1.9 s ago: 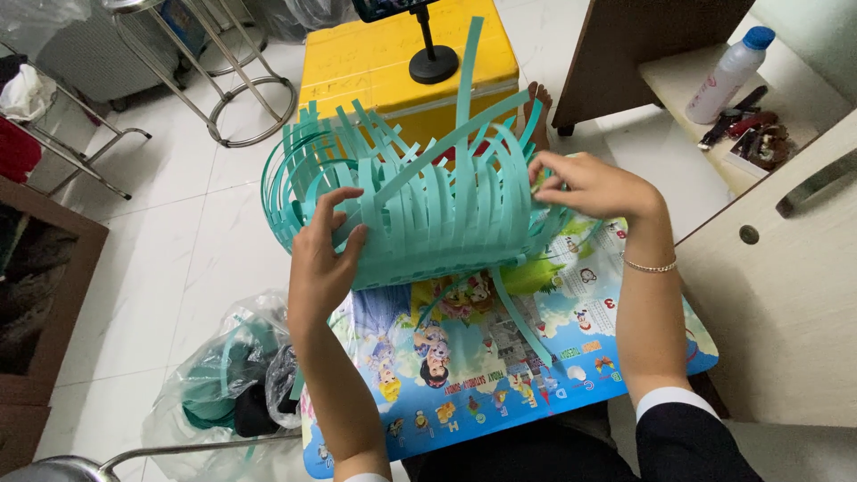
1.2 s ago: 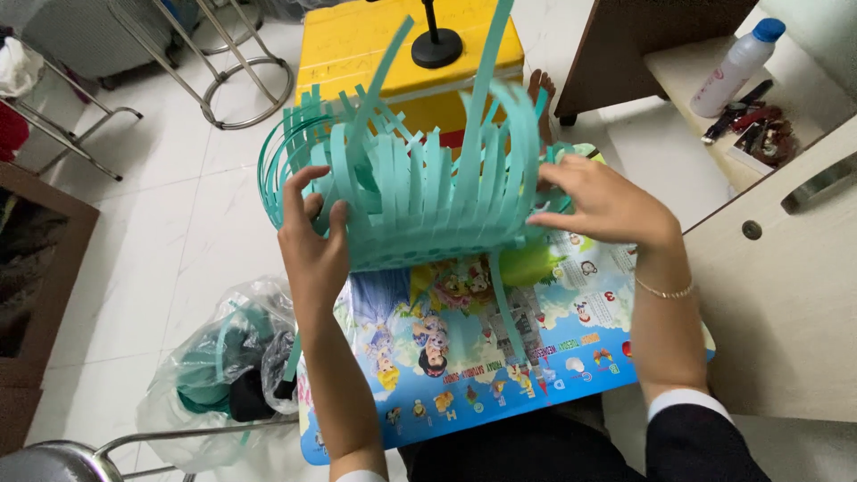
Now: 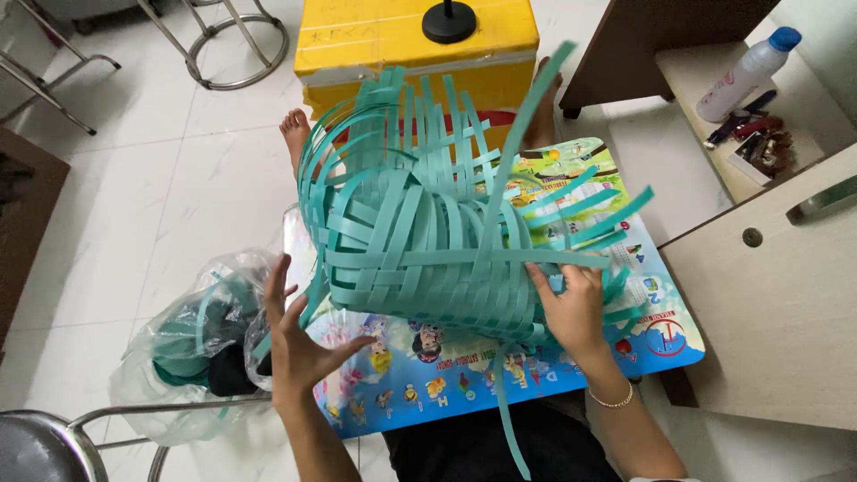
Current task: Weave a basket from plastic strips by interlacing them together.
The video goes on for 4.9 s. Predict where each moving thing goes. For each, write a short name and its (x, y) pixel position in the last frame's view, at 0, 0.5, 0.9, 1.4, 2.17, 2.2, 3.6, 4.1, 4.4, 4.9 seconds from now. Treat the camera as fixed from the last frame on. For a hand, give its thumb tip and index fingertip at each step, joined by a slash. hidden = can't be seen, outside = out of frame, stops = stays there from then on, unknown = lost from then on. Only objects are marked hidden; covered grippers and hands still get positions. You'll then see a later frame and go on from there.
teal woven plastic strip basket: (442, 248) (450, 242) (457, 220) (456, 211) (455, 206) (456, 206) (456, 193) (455, 194) (493, 236) (488, 269)
left hand: (371, 337)/(306, 294) (400, 296)/(414, 252) (421, 277)/(420, 232) (431, 275)/(407, 236) (436, 266)/(420, 256) (435, 265)/(420, 255) (429, 267)/(426, 261) (422, 267)/(418, 266) (423, 325)/(378, 319) (412, 254)/(391, 232)
right hand: (529, 271)/(559, 294) (549, 262)/(557, 266) (599, 251)/(623, 228) (511, 272)/(536, 226) (512, 264)/(538, 223) (513, 264)/(538, 222) (538, 253)/(578, 221) (565, 241)/(584, 220) (623, 272)/(636, 274) (561, 196)/(568, 179)

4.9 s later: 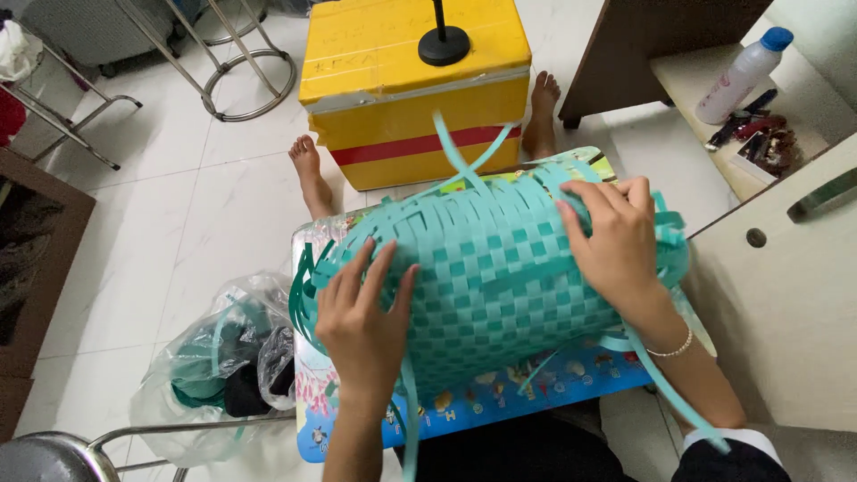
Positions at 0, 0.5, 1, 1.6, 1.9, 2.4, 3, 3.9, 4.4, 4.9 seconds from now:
teal woven plastic strip basket: (489, 278) (497, 272) (498, 282) (489, 299) (487, 302) (486, 305) (490, 301) (482, 311) (453, 310) (448, 298)
left hand: (414, 266)/(392, 246) (385, 233)/(398, 228) (446, 271)/(426, 245) (459, 330)/(442, 304) (470, 337)/(442, 315) (496, 374)/(496, 370) (495, 376)/(463, 330) (414, 400)/(411, 380) (345, 397)/(336, 368) (351, 386)/(353, 359)
right hand: (558, 204)/(563, 188) (586, 206)/(594, 196) (591, 245)/(605, 236) (551, 296)/(551, 259) (566, 302)/(573, 276) (605, 302)/(607, 293) (607, 328)/(599, 318) (664, 288)/(634, 271) (585, 306)/(586, 295) (518, 340)/(532, 264)

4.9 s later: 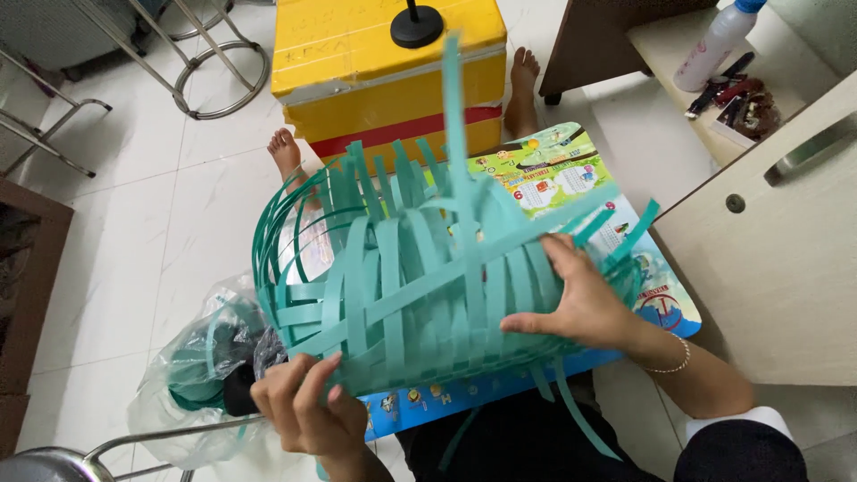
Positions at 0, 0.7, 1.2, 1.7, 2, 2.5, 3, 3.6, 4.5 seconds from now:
teal woven plastic strip basket: (428, 288) (424, 278) (431, 276) (443, 263) (424, 250) (422, 243) (422, 242) (423, 247) (439, 248)
left hand: (332, 387)/(334, 358) (347, 369)/(357, 351) (385, 345)/(401, 325) (437, 289)/(436, 246) (424, 250)/(410, 208) (411, 246)/(382, 180) (411, 263)/(355, 190) (411, 251)/(365, 179) (456, 278)/(409, 192)
right hand: (504, 325)/(515, 246) (521, 281)/(532, 233) (538, 289)/(562, 254) (554, 235)/(568, 178) (510, 183)/(584, 72) (443, 262)/(449, 236) (441, 270)/(444, 255) (458, 267)/(458, 244) (462, 240)/(496, 221)

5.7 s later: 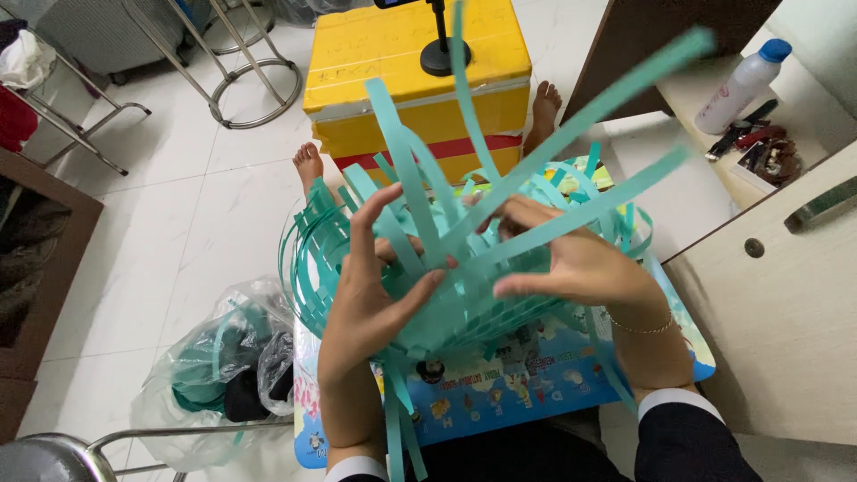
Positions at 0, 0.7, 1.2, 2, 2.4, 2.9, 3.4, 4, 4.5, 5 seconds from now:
teal woven plastic strip basket: (458, 268) (435, 265) (443, 266) (437, 260) (439, 260) (439, 261) (434, 261) (437, 257) (446, 259) (435, 260)
left hand: (446, 270)/(405, 192) (402, 249)/(342, 186) (407, 257)/(354, 203) (437, 265)/(439, 254) (452, 265)/(442, 254) (443, 254)/(433, 258) (421, 243)/(409, 254) (451, 271)/(443, 269) (475, 272)/(450, 258) (436, 263)/(424, 262)
right hand: (492, 289)/(465, 209) (479, 252)/(454, 262) (480, 243)/(441, 245) (463, 258)/(451, 249) (464, 261)/(461, 236) (462, 263)/(490, 188) (464, 269)/(468, 255) (456, 247)/(458, 246) (465, 260)/(474, 251) (490, 278)/(486, 271)

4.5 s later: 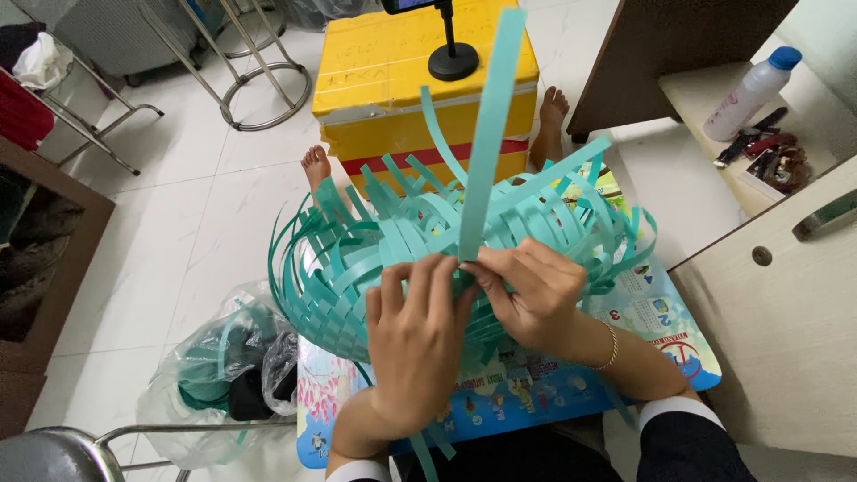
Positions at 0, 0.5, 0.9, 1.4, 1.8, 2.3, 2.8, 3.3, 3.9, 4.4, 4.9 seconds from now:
teal woven plastic strip basket: (449, 265) (438, 266) (438, 266) (438, 262) (439, 261) (434, 264) (422, 270) (423, 268) stops
left hand: (478, 278)/(453, 265) (439, 269)/(427, 268) (428, 271)/(409, 272) (428, 279)/(416, 276) (426, 278)/(411, 272) (427, 266)/(409, 267) (383, 259)/(386, 265) (381, 260)/(385, 251) (401, 267)/(406, 268) (462, 265)/(444, 251) (450, 250)/(447, 263)
right hand: (467, 266)/(477, 258) (492, 285)/(489, 278) (475, 268)/(466, 245) (455, 262)/(442, 227) (455, 269)/(456, 252) (462, 263)/(475, 265) (459, 273)/(458, 261) (454, 274)/(454, 264) (462, 255)/(469, 253) (465, 259)/(465, 251) (513, 261)/(509, 252)

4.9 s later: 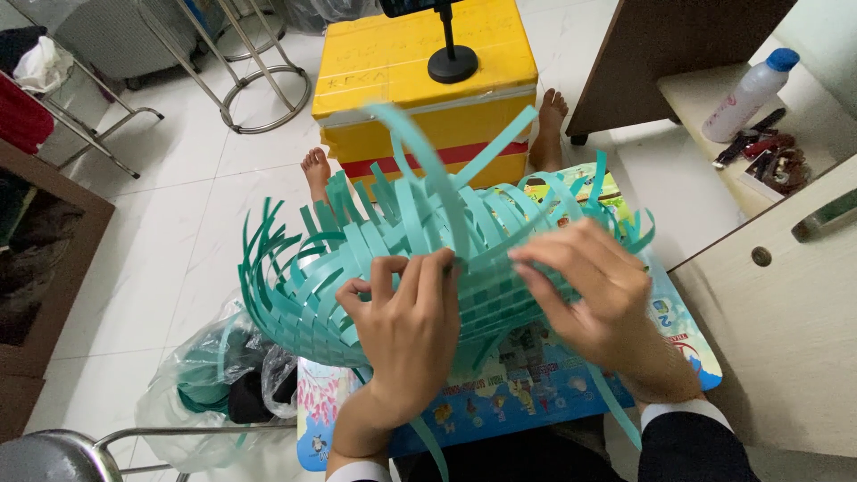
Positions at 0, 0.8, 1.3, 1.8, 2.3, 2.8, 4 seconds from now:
left hand: (453, 254)/(449, 267) (447, 260)/(452, 275) (438, 264)/(438, 269) (442, 252)/(437, 252) (428, 242)/(424, 245) (443, 250)/(434, 259) (485, 253)/(469, 248)
right hand: (516, 265)/(513, 256) (470, 269)/(466, 234) (466, 249)/(485, 246) (470, 246)/(497, 256) (461, 262)/(467, 262) (473, 237)/(464, 239) (486, 249)/(474, 234)

